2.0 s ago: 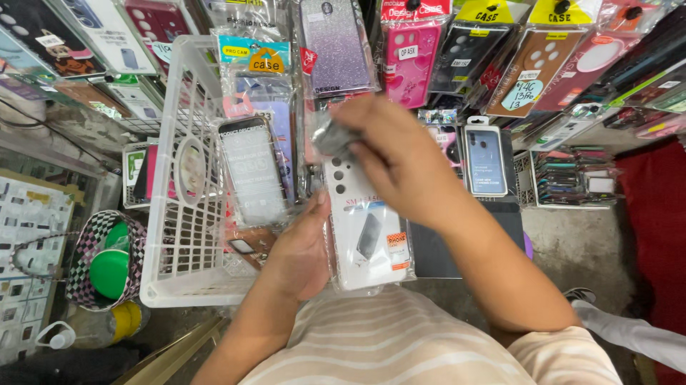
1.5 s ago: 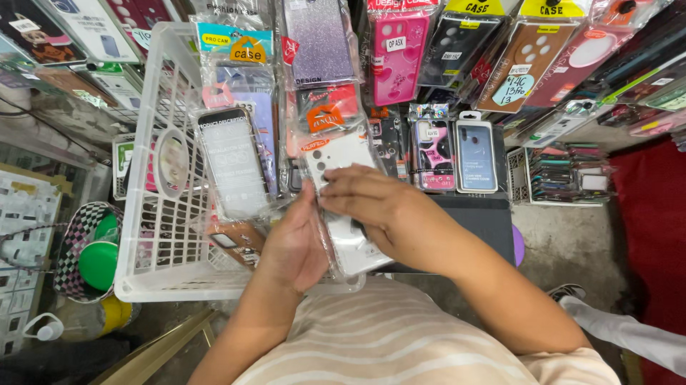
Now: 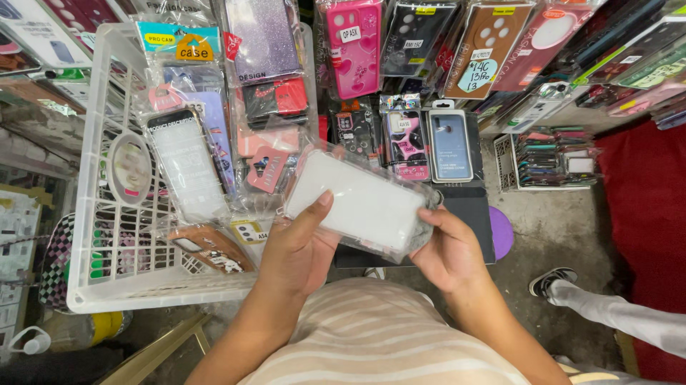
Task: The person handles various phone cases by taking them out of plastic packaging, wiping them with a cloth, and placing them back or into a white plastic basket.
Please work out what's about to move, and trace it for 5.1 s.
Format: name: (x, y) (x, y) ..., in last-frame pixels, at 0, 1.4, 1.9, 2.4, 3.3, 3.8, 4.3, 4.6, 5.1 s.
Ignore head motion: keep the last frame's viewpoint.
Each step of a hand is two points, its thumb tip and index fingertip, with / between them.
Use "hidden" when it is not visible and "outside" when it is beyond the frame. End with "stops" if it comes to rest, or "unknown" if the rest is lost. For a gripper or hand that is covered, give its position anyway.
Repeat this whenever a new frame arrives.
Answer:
white phone case in clear packaging with orange tag: (358, 201) (358, 230) (360, 244) (360, 238) (405, 225) (420, 191) (391, 143) (369, 131) (362, 134)
gray wiping cloth: (431, 203) (365, 155) (319, 195) (349, 264) (442, 273) (461, 224) (423, 168) (398, 152) (396, 151)
left hand: (325, 199)/(318, 153) (353, 215)/(352, 165) (309, 181)/(340, 166) (308, 174)/(349, 165) (370, 187)/(375, 161) (400, 197)/(383, 176) (374, 183)/(365, 167) (356, 168)/(347, 155) (347, 166)/(339, 151)
right hand: (430, 208)/(411, 186) (382, 174)/(353, 146) (338, 202)/(311, 181) (377, 260)/(348, 257) (421, 302)/(435, 254) (439, 228)/(441, 212) (411, 165)/(415, 153) (390, 153)/(394, 141) (377, 158)/(384, 150)

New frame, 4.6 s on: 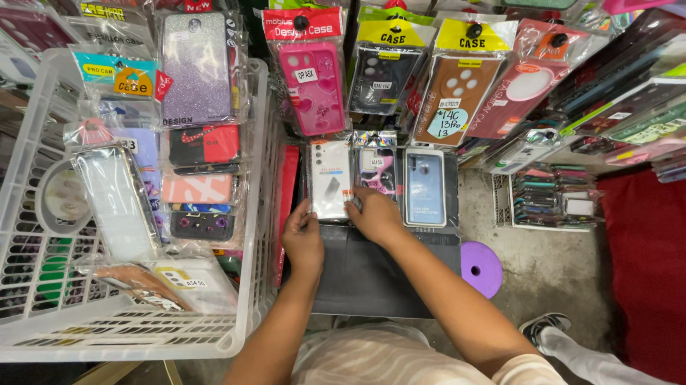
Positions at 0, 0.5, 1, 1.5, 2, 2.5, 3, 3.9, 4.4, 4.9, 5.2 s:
white phone case in clear packaging with orange tag: (330, 179) (324, 180) (327, 181) (307, 176) stops
gray wiping cloth: (357, 203) (355, 202) (353, 201) (351, 201) (310, 194) (110, 233) (85, 234) (122, 233) (148, 252) outside outside
packaged black Fashion Case with gold ring: (116, 203) (116, 203) (116, 203) (116, 203) (116, 203) (116, 203) (130, 199) (147, 209) (169, 251) (173, 257) (175, 261)
left hand: (315, 215)/(307, 201) (306, 212)/(299, 196) (308, 212)/(299, 197) (336, 249)/(307, 217) (211, 363)/(279, 280) outside outside/(47, 193) outside/(23, 210) (78, 270)/(85, 226) (133, 303)/(103, 253) (139, 307)/(145, 257)
right hand: (347, 205)/(355, 191) (337, 207)/(346, 199) (336, 210)/(350, 207) (339, 203)/(350, 197) (294, 187)/(289, 186) (85, 248)/(80, 200) (61, 246)/(73, 195) (91, 234)/(106, 210) (125, 265)/(128, 247) outside outside

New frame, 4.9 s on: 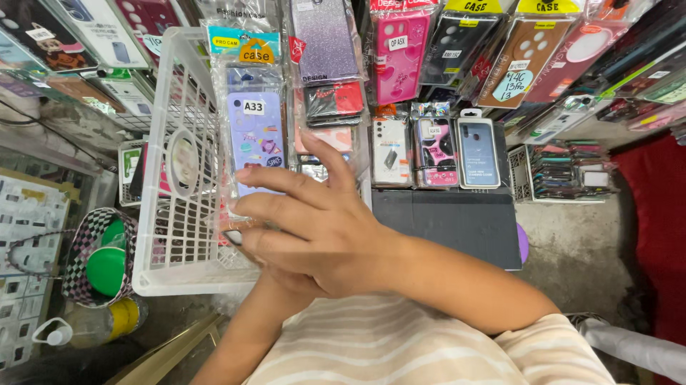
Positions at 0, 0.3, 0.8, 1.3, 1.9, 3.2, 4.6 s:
gray wiping cloth: (238, 234) (250, 208) (270, 166) (288, 127) hidden (424, 165) (349, 152)
packaged black Fashion Case with gold ring: (311, 213) (315, 216) (320, 221) (308, 210) (315, 208) (338, 170) (381, 243)
left hand: (332, 238)/(322, 192) (326, 245)/(335, 201) (315, 224)/(314, 165) (239, 151)/(279, 130) (238, 147)/(274, 131) (268, 165)/(292, 140) (366, 219)/(369, 175)
right hand: (266, 256)/(263, 246) (284, 227)/(254, 213) (350, 150)/(348, 123) (307, 145)/(293, 99) (330, 213)/(282, 218) (410, 171)/(417, 152) (370, 198)/(347, 177)

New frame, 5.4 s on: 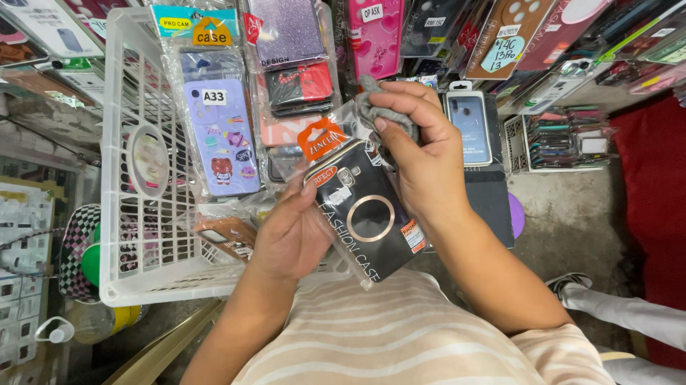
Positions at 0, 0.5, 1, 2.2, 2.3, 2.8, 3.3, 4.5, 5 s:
gray wiping cloth: (386, 118) (405, 94) (321, 134) (323, 264) (329, 262) (453, 222) (476, 216) (467, 156) (463, 159)
packaged black Fashion Case with gold ring: (364, 209) (353, 187) (354, 200) (338, 184) (342, 184) (356, 182) (436, 174) (443, 119) (444, 120)
left hand: (310, 183)/(331, 142) (292, 167)/(352, 149) (305, 167)/(367, 167) (321, 179)/(344, 161) (324, 176)/(350, 161) (340, 176)/(363, 158) (429, 179)/(415, 147) (416, 167)/(412, 150) (440, 173)/(421, 153)
right hand: (375, 127)/(371, 103) (381, 109)/(396, 75) (333, 145)/(310, 117) (357, 289)/(343, 285) (364, 291)/(353, 284) (446, 237)/(439, 224) (459, 218)/(446, 206) (457, 152)/(454, 150) (455, 155)/(457, 149)

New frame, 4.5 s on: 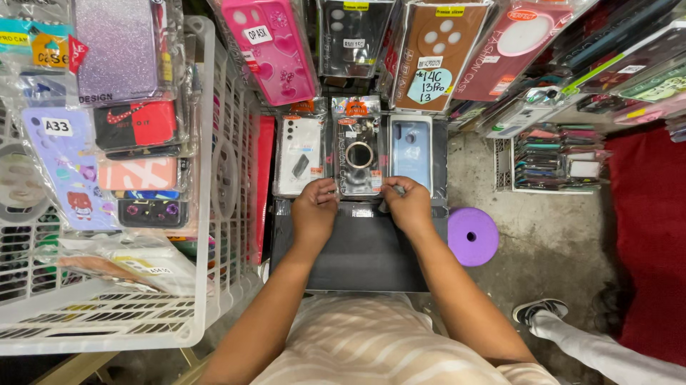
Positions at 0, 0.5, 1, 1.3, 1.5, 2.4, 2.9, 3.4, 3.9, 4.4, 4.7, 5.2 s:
gray wiping cloth: (394, 192) (389, 196) (350, 205) (234, 209) (144, 171) (97, 66) (156, 208) (183, 256) hidden hidden hidden hidden
packaged purple glitter phone case: (116, 48) (116, 48) (116, 48) (116, 48) (116, 48) outside (101, 130) (136, 247) (142, 371) (173, 327) (177, 307) (219, 271)
left hand: (334, 201)/(331, 181) (346, 215)/(330, 189) (268, 348)/(313, 274) outside/(36, 202) outside outside outside outside (65, 310)/(70, 231) (116, 311)/(134, 214) (88, 325)/(118, 211) (156, 329)/(188, 260)
right hand: (383, 187)/(382, 184) (379, 191)/(385, 184) (337, 194)/(335, 187) (209, 198)/(210, 189) (109, 154)/(113, 138) (47, 54)/(73, 21) (127, 179)/(133, 149) (167, 270)/(158, 244) outside (20, 270)/outside (71, 216)/(35, 176) (162, 135)/(168, 132)

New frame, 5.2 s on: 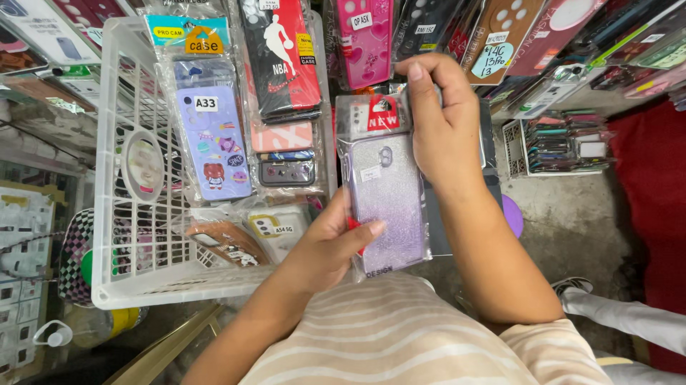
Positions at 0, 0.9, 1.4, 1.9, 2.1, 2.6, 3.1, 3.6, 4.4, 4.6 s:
gray wiping cloth: hidden (320, 177) (382, 219) (477, 254) (538, 208) (519, 208) (512, 194) (504, 178) (507, 147) (458, 145)
packaged purple glitter phone case: (386, 201) (361, 201) (355, 186) (412, 188) (462, 172) (456, 210) (453, 205) (489, 223) (477, 204) (468, 206)
left hand: (381, 227)/(384, 182) (307, 189)/(338, 167) (322, 183)/(341, 160) (380, 204)/(379, 156) (417, 204)/(403, 176) (445, 205)/(436, 172) (479, 231)/(482, 194) (479, 227)/(483, 193) (452, 191)/(463, 183) (441, 188)/(454, 180)
right hand: (416, 70)/(406, 73) (365, 214)/(329, 200) (378, 285)/(349, 282) (431, 258)/(443, 251) (527, 201)/(553, 185) (540, 188)/(530, 186) (464, 223)/(450, 211) (507, 181)/(502, 151) (514, 152)/(517, 130) (463, 178)/(455, 153)

